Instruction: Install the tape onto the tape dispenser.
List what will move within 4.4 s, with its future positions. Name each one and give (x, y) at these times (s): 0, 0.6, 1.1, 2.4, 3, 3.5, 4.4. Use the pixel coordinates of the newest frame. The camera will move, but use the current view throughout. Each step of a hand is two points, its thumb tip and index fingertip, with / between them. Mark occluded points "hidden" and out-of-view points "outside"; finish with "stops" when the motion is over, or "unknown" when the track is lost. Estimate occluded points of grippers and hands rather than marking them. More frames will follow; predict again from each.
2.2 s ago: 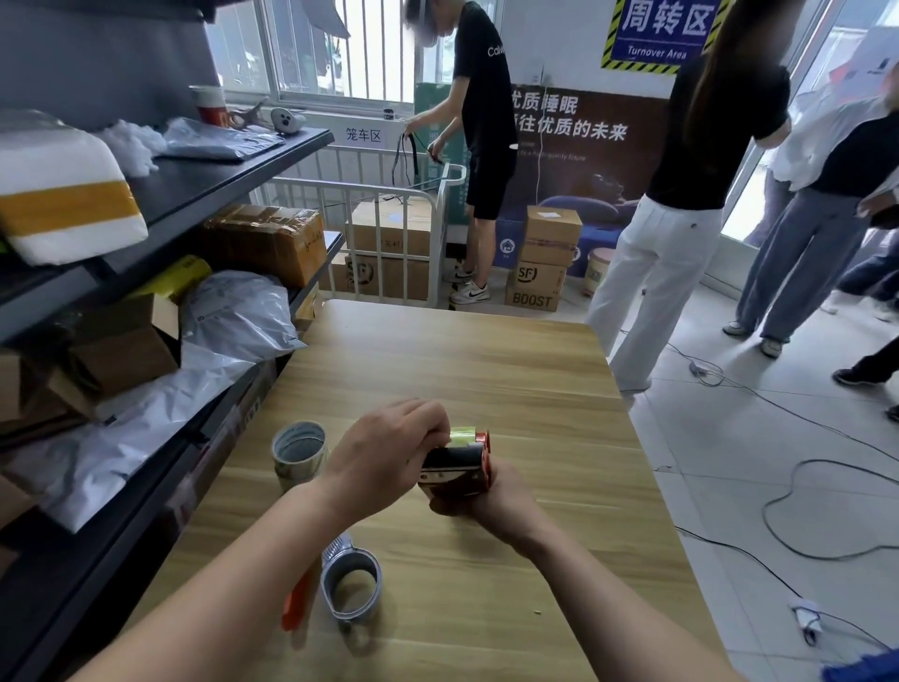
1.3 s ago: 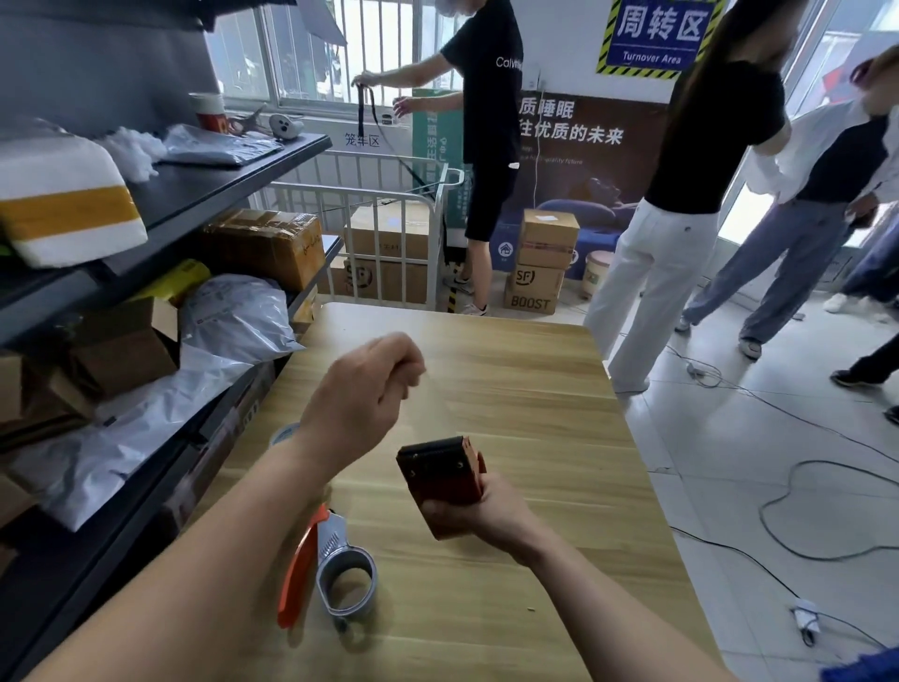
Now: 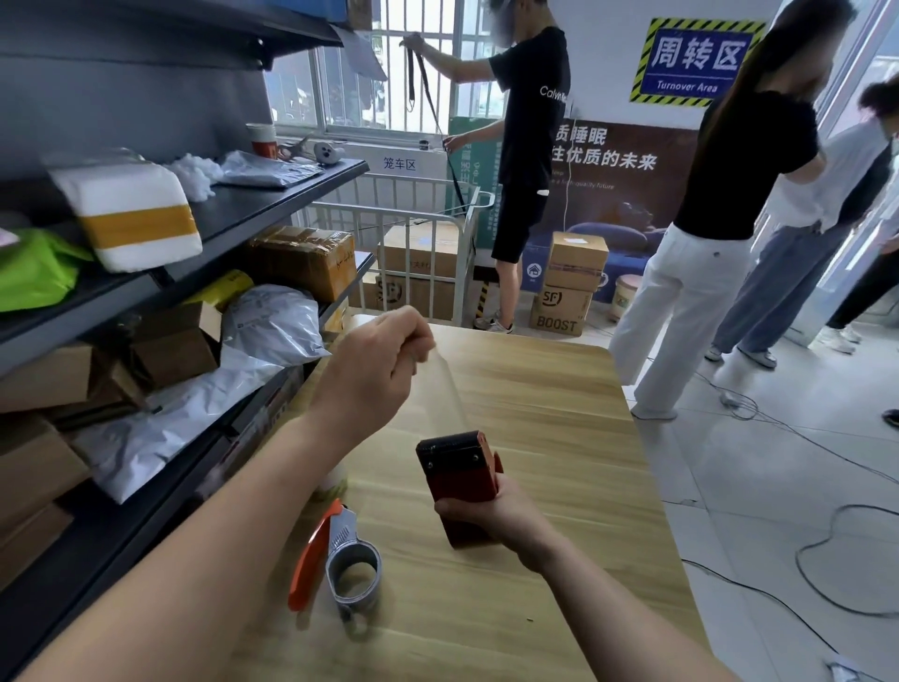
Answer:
red tape dispenser with tape roll: (461, 485) (452, 506) (426, 525) (428, 615) outside outside (422, 669)
left hand: (413, 337)/(427, 346) (393, 316)/(400, 330) (383, 395)/(384, 403) (409, 674)/(411, 677) outside outside/(485, 672) outside/(430, 671)
right hand: (432, 508)/(444, 491) (429, 533)/(437, 513) (402, 526)/(418, 512) (442, 570)/(398, 589) (528, 620)/(465, 662) (561, 632)/outside (446, 625)/(389, 650)

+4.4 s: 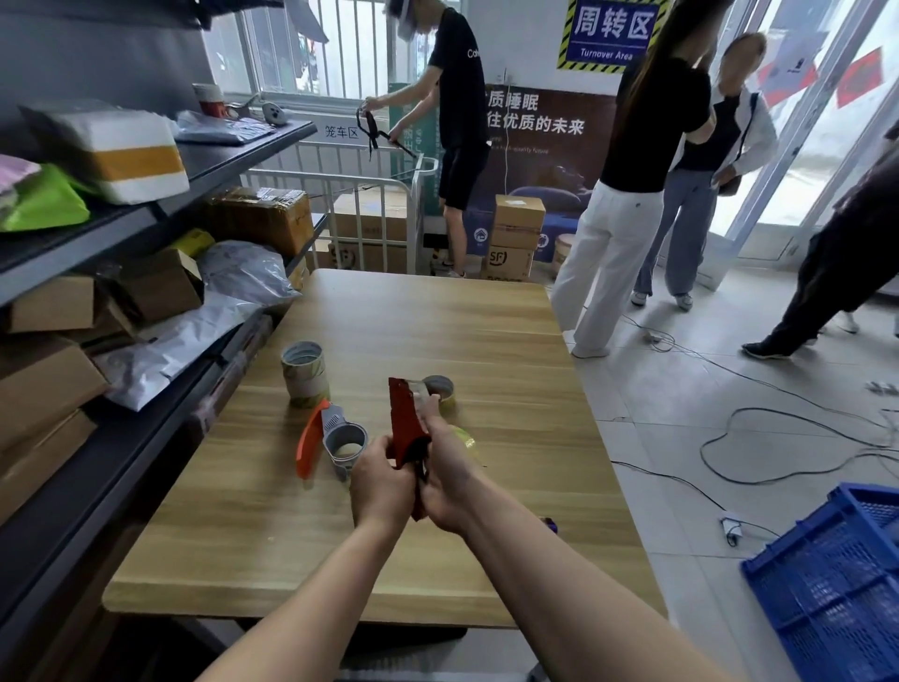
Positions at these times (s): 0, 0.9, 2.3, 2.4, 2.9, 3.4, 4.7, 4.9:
red tape dispenser with tape roll: (409, 436) (436, 491) (449, 550) (447, 553) (445, 569) (441, 570) (446, 558) (446, 558)
left hand: (414, 458)/(413, 446) (421, 504)/(428, 483) (429, 553)/(433, 547) (427, 555)/(432, 550) (416, 556)/(421, 555) (395, 560)/(409, 568) (374, 484)/(366, 488) (338, 459)/(333, 458)
right hand: (422, 392)/(386, 426) (441, 489)/(449, 471) (457, 540)/(460, 541) (454, 548)/(455, 547) (446, 558)/(462, 551) (457, 556)/(466, 557) (423, 466)/(426, 471) (373, 447)/(381, 448)

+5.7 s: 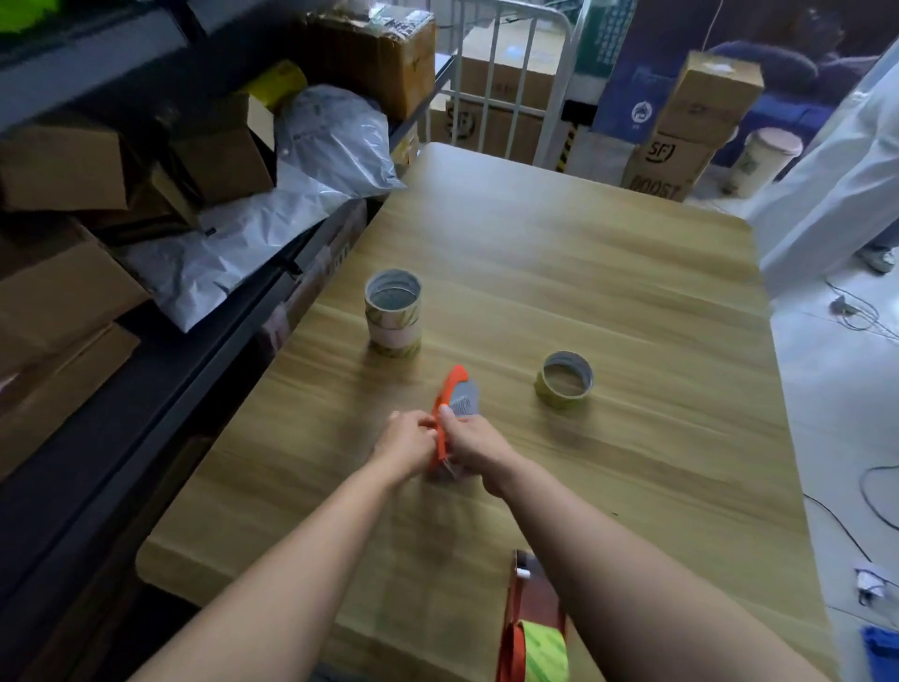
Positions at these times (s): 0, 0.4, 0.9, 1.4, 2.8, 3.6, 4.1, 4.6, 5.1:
orange and gray tape dispenser: (454, 418) (500, 388) (630, 385) (624, 395) (614, 318) (603, 314) (606, 284) (603, 285) (591, 314)
yellow-green roll of clear tape: (563, 380) (563, 380) (565, 379) (547, 385) (563, 326) (583, 346) (576, 328) (554, 313) (540, 302)
left hand: (432, 432)/(440, 426) (485, 393)/(482, 375) (542, 406)/(559, 383) (545, 397)/(552, 406) (580, 327)/(558, 300) (608, 361)/(598, 302) (583, 372)/(595, 266) (610, 324)/(584, 281) (566, 347)/(572, 266)
right hand: (440, 407)/(435, 444) (493, 397)/(483, 397) (624, 389)/(612, 387) (631, 388)/(616, 396) (681, 273)/(589, 294) (689, 276)/(571, 293) (646, 280)/(581, 278) (608, 315)/(569, 289) (548, 329)/(537, 304)

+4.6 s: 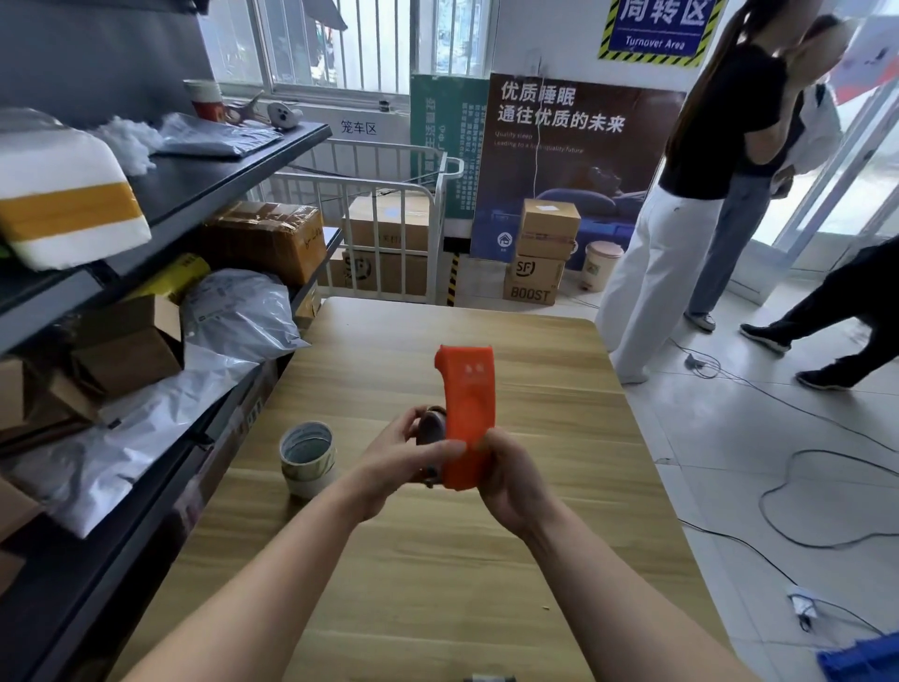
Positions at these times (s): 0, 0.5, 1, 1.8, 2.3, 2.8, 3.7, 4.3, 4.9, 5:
orange and gray tape dispenser: (464, 418) (459, 442) (414, 453) (410, 472) (414, 473) (426, 463) (434, 454) (422, 460) (425, 488) (428, 486)
yellow-green roll of clear tape: (435, 444) (422, 439) (419, 422) (415, 433) (419, 435) (432, 432) (442, 426) hidden hidden hidden
left hand: (469, 450)/(453, 415) (440, 476)/(441, 406) (411, 456)/(419, 413) (420, 435)/(421, 415) (408, 407)/(409, 416) (395, 417)/(398, 425) (408, 406)/(408, 410) (415, 374)/(414, 378) (400, 318)/(404, 325) (386, 311)/(394, 318)
right hand: (469, 442)/(439, 426) (421, 467)/(420, 441) (402, 498)/(403, 444) (404, 503)/(406, 460) (407, 509)/(405, 463) (417, 504)/(418, 453) (413, 492)/(429, 438) (408, 495)/(412, 472) (408, 513)/(414, 503) (410, 508)/(418, 499)

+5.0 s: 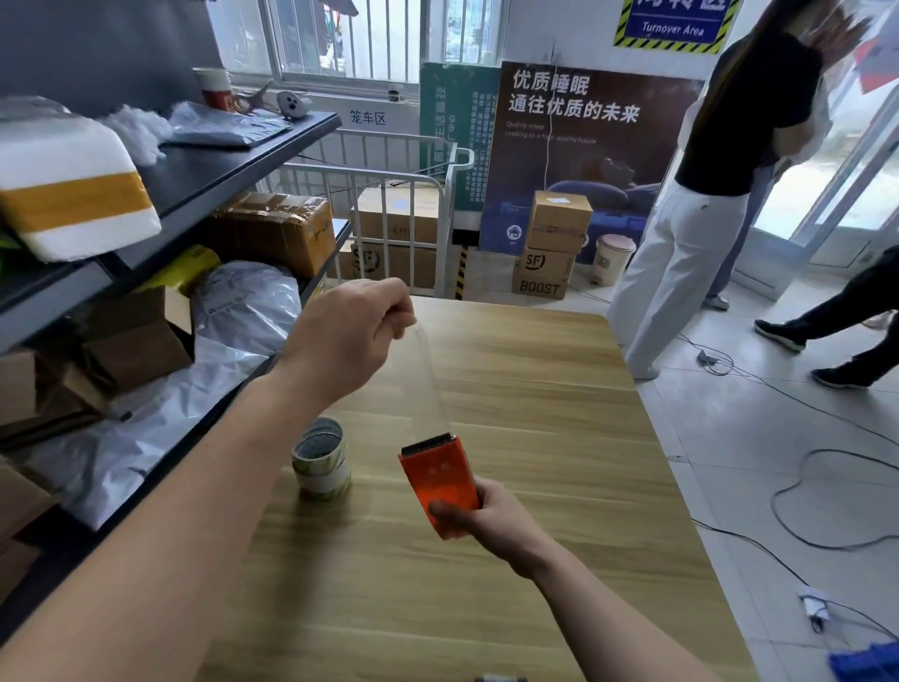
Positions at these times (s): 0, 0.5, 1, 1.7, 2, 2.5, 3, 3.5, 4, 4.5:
orange and gray tape dispenser: (441, 485) (420, 495) (404, 496) (413, 489) (408, 488) (404, 481) (413, 497) (424, 480) (427, 468) (443, 434)
left hand: (401, 307)/(409, 314) (350, 309)/(353, 314) (311, 318)/(312, 325) (335, 310)/(336, 314) (325, 307)/(319, 314) (311, 312)/(304, 320) (309, 315)/(303, 325) (359, 301)/(353, 306) (393, 331)/(386, 329) (431, 428)/(430, 426)
right hand: (423, 508)/(430, 499) (402, 518)/(414, 519) (396, 513)/(403, 518) (407, 482)/(408, 502) (404, 477)/(406, 508) (407, 472)/(408, 506) (417, 490)/(415, 523) (425, 473)/(425, 499) (429, 459)/(426, 489) (439, 413)/(420, 440)

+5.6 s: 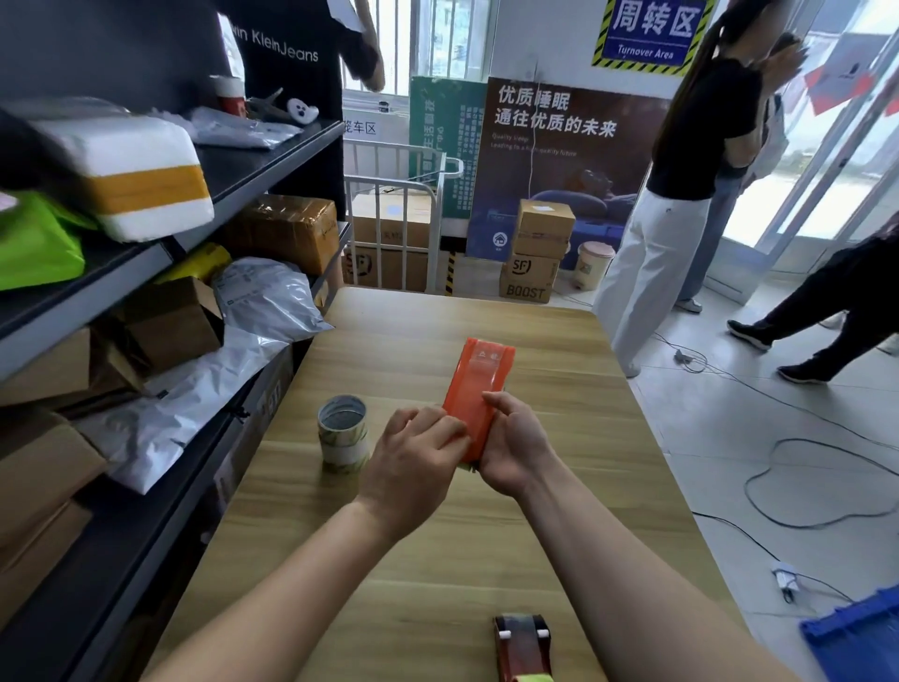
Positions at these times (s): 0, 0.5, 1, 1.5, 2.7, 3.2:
orange and gray tape dispenser: (476, 399) (526, 457) (526, 513) (471, 544) outside outside
left hand: (455, 448)/(464, 447) (500, 542)/(512, 522) (508, 581)/(486, 543) (432, 592)/(436, 591) outside outside
right hand: (480, 395)/(445, 401) (514, 460)/(487, 458) (552, 488)/(476, 515) (451, 549)/(414, 568) outside outside

